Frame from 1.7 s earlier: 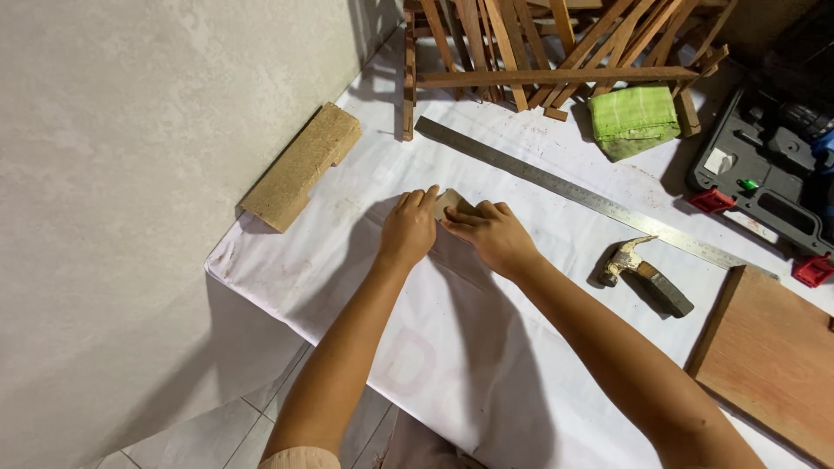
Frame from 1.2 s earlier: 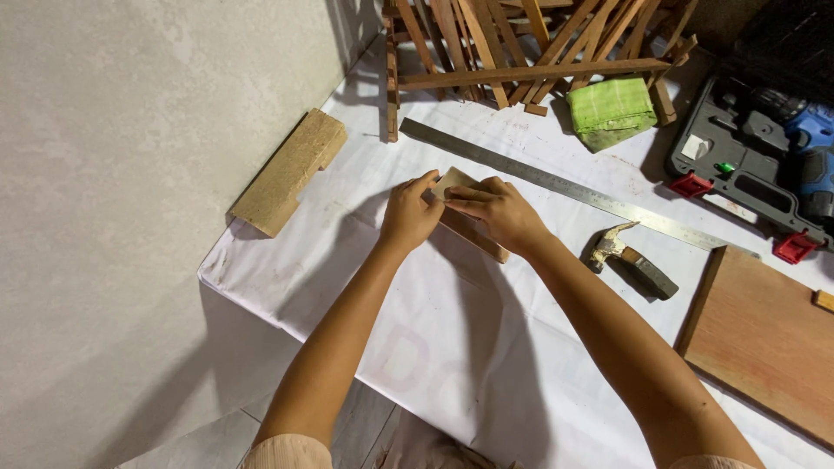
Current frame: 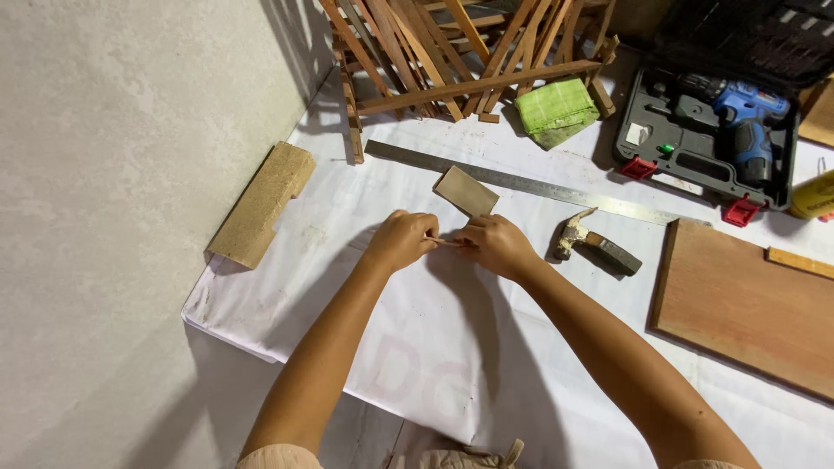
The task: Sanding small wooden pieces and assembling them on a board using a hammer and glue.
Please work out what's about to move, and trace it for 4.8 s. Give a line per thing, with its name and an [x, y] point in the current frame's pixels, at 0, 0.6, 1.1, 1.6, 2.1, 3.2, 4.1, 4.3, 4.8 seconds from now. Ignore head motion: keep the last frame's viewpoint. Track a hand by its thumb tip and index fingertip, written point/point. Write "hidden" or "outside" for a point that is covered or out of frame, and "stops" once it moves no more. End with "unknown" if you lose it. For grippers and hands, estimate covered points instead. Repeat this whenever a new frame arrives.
short wooden slat: [444, 241] [496, 271] [614, 297] [745, 339] [792, 336] [801, 345] [791, 341] stops
left hand: [434, 243]/[430, 237] [505, 273]/[503, 268] [634, 322]/[646, 304] [783, 361]/[813, 357] outside outside outside outside outside
right hand: [460, 256]/[455, 239] [532, 295]/[521, 269] [666, 347]/[666, 321] [820, 398]/[828, 376] outside outside outside stops

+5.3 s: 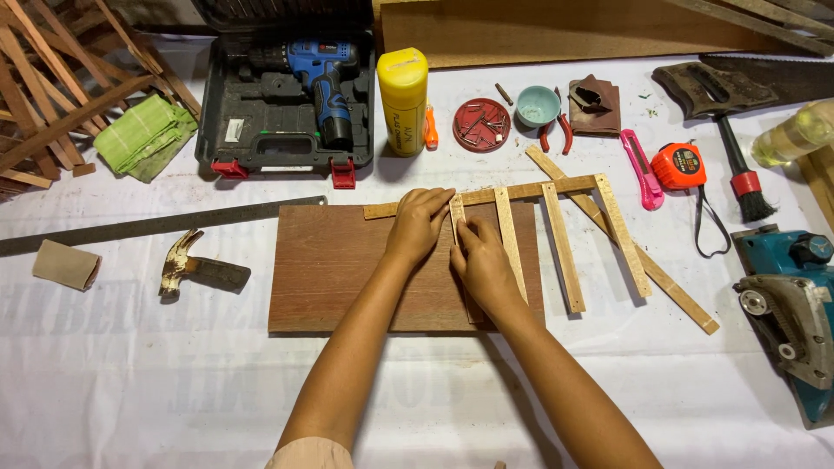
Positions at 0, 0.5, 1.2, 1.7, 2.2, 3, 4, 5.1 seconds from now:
short wooden slat: [461, 250] [462, 250] [469, 260] [464, 274] stops
left hand: [448, 206]/[453, 191] [449, 209]/[454, 192] [473, 269]/[476, 257] [487, 205]/[494, 196] [483, 107]/[487, 100] [470, 125]/[474, 124] [470, 127]/[479, 118] [478, 133]/[478, 131]
right hand: [454, 248]/[462, 222] [454, 249]/[462, 222] [491, 289]/[496, 264] [524, 222]/[525, 198] [513, 103]/[508, 83] [496, 123]/[498, 118] [489, 143]/[484, 136] [489, 126]/[491, 120]

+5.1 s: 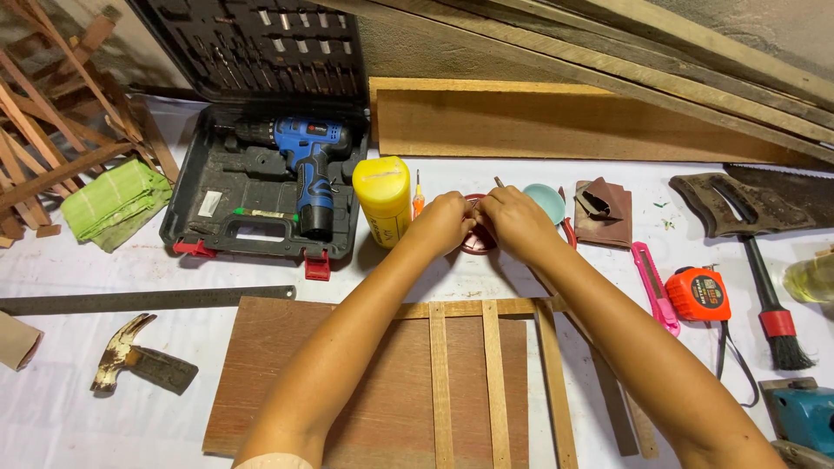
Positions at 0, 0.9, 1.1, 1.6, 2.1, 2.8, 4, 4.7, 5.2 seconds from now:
short-handled claw hammer: [139, 361] [139, 361] [139, 361] [139, 361] [139, 361] [139, 361] [139, 361] [125, 359] [117, 347]
small metal nail: hidden hidden hidden hidden [490, 235] [442, 333] [242, 398] hidden hidden
left hand: [473, 223]/[473, 220] [453, 231]/[463, 224] [455, 232]/[462, 226] [463, 235]/[466, 230] [481, 240]/[477, 234] [441, 330]/[432, 318] [232, 413]/[231, 393] [40, 395]/outside [56, 391]/[54, 367]
right hand: [484, 218]/[487, 212] [486, 229]/[487, 221] [491, 239]/[484, 229] [488, 233]/[484, 225] [500, 233]/[499, 226] [441, 335]/[452, 334] [248, 409]/[247, 387] [25, 390]/[20, 355] [73, 392]/[28, 356]

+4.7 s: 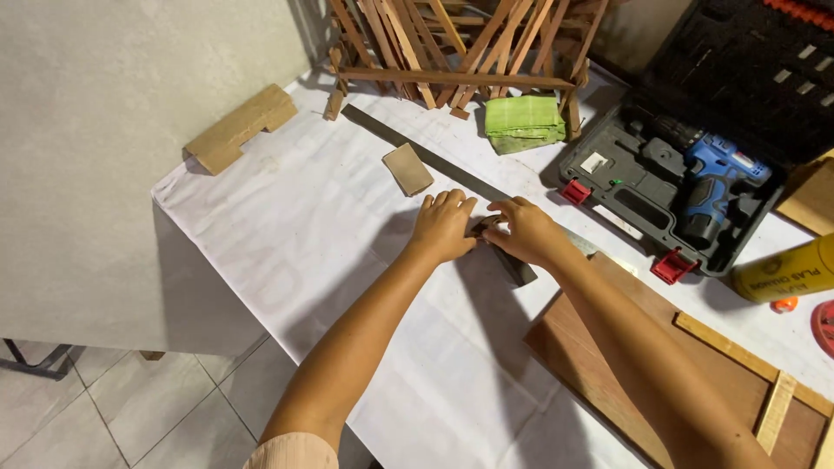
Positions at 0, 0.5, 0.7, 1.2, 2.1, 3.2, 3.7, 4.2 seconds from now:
short-handled claw hammer: [499, 249] [482, 235] [503, 237] [634, 303] [772, 417] [824, 389] [818, 391] [813, 388]
left hand: [474, 240]/[471, 199] [467, 242]/[469, 225] [480, 245]/[480, 237] [623, 315]/[627, 288] [707, 419]/[703, 404] [827, 405]/[826, 394] [824, 416]/outside outside/[833, 409]
right hand: [486, 234]/[490, 208] [489, 253]/[477, 210] [502, 254]/[512, 206] [640, 332]/[651, 334] [800, 468]/[814, 458] outside outside outside

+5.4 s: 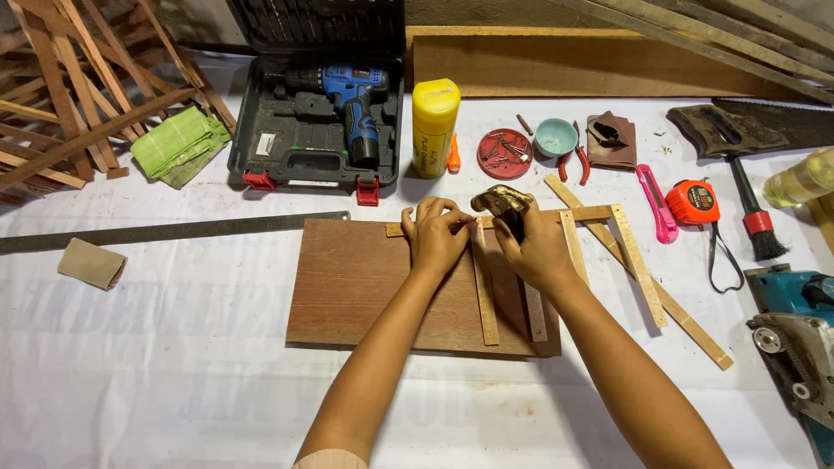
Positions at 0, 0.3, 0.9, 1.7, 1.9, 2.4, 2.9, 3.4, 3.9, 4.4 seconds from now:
right hand: [497, 224]/[511, 203] [489, 227]/[501, 211] [487, 235]/[501, 218] [506, 227]/[520, 210] [502, 228]/[515, 209] [496, 228]/[512, 209] [495, 229]/[511, 209] [495, 229]/[509, 212] stops

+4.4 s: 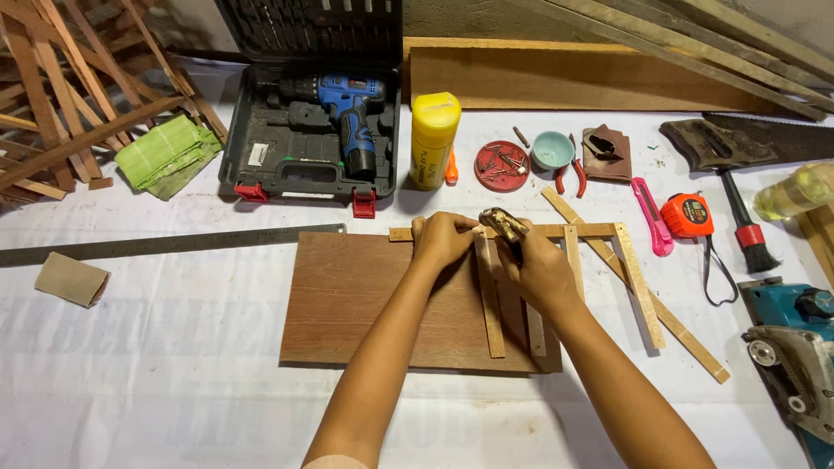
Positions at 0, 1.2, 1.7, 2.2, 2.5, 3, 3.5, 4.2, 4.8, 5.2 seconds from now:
short-handled claw hammer: [506, 228] [511, 254] [519, 235] [515, 241] [507, 241] [536, 228] [507, 261] [507, 253] [525, 250] [522, 246]
right hand: [497, 245]/[510, 227] [505, 260]/[514, 246] [510, 248]/[525, 231] [507, 256]/[520, 239] [503, 253]/[511, 232] [524, 240]/[536, 226] [519, 268]/[514, 249] [527, 265]/[514, 251] [522, 256]/[537, 239] [534, 258]/[531, 236]

